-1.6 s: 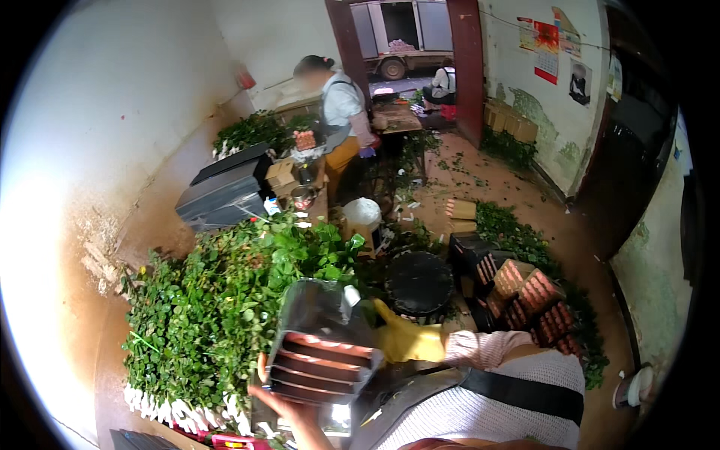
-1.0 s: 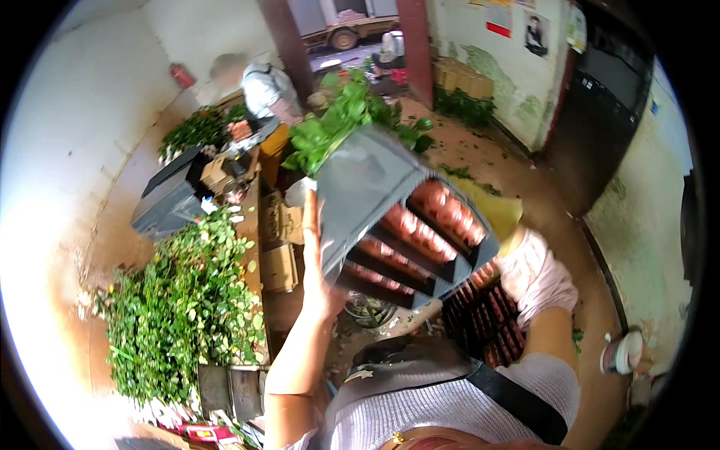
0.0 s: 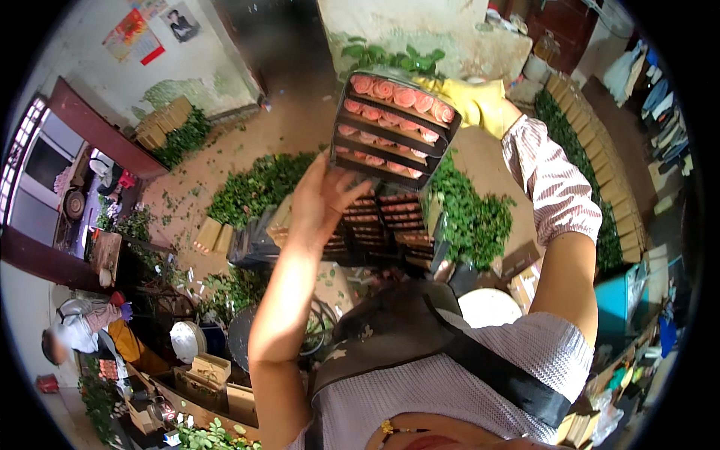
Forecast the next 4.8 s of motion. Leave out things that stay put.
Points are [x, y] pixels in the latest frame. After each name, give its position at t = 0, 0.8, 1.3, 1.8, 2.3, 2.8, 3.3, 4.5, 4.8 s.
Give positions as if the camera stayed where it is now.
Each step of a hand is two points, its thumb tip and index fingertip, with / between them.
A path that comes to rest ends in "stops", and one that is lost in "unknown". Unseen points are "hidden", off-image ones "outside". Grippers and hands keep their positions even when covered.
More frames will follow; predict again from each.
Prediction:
black-wrapped bundle of pink roses: [394, 124] [482, 210] [479, 254] [432, 223] hidden hidden hidden hidden hidden
left hand: [318, 155]/[344, 148] [320, 367]/[318, 366] [320, 371]/[317, 369] [346, 386]/[344, 384] [396, 395]/[390, 397] outside outside outside outside
right hand: [427, 80]/[408, 86] [514, 208]/[516, 208] [496, 256]/[505, 257] [456, 119]/[450, 116] [308, 399]/[295, 411] outside outside unknown

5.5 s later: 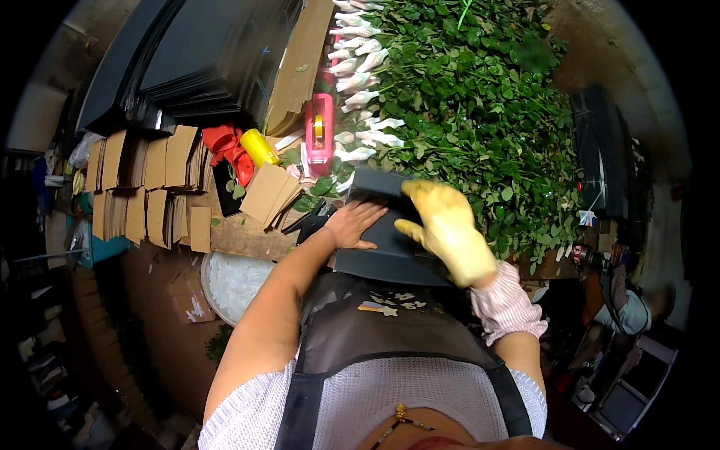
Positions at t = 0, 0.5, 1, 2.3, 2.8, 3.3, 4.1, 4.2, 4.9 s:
black corrugated wrapping sheet: [388, 231] [385, 229] [397, 193] [393, 201] [392, 227] [393, 197] [379, 188] [382, 191] [389, 203]
small brown cardboard piece: [266, 193] [266, 193] [258, 213] [359, 223] [361, 221] [360, 212] [360, 196] [362, 198] [361, 204]
left hand: [376, 247]/[384, 207] [374, 243]/[387, 207] [356, 228]/[368, 204] [353, 233]/[368, 218] [328, 230]/[343, 219] [339, 232]/[350, 201] [326, 201]/[346, 190] [331, 204]/[349, 190] [336, 219]/[361, 200]
right hand: [402, 218]/[409, 194] [371, 275]/[373, 257] [265, 211]/[268, 199] [362, 219]/[367, 222] [368, 220]/[373, 230] [353, 230]/[355, 226] [360, 244]/[364, 234] [360, 244]/[364, 236] [357, 245]/[360, 240]

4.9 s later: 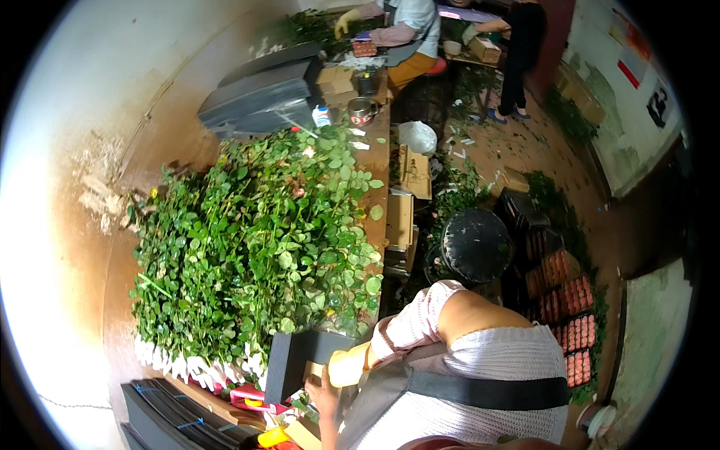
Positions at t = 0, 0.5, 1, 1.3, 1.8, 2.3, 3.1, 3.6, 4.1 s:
black corrugated wrapping sheet: [309, 358] [329, 350] [339, 354] [344, 353] [348, 354] [360, 357] [341, 350] stops
small brown cardboard piece: [316, 372] [331, 366] [335, 369] [341, 370] [347, 372] [361, 373] [338, 368] stops
green plastic tie strap: [154, 287] [154, 287] [154, 287] [154, 287] [154, 287] [178, 292] [194, 281] [170, 282] [180, 277]
left hand: [338, 383]/[320, 365] [353, 375]/[333, 358] [354, 376]/[334, 360] [358, 377]/[338, 361] [360, 378]/[338, 361] [367, 376]/[351, 365] [356, 375]/[334, 359] stops
right hand: [350, 380]/[347, 375] [348, 393]/[335, 390] [209, 283]/[199, 276] [289, 297]/[288, 294] [176, 270]/[151, 263] [170, 271]/[153, 280] [255, 281]/[232, 288] [200, 271]/[211, 261] [256, 240]/[260, 231]

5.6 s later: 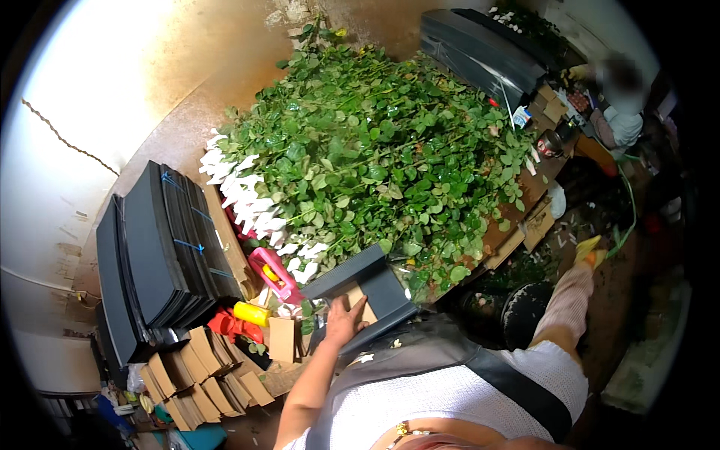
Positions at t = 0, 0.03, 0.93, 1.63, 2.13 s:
long-stemmed rose with white bud sleeve: hidden hidden [315, 213] [407, 293] [412, 297]
left hand: [367, 324]/[365, 297] [366, 324]/[365, 297] [359, 321]/[350, 300] [360, 324]/[356, 311] [365, 326]/[362, 315]
right hand: [592, 208]/[589, 208] [586, 207]/[583, 207] [373, 201]/[369, 198] [371, 206]/[373, 201] [364, 187]/[362, 186]

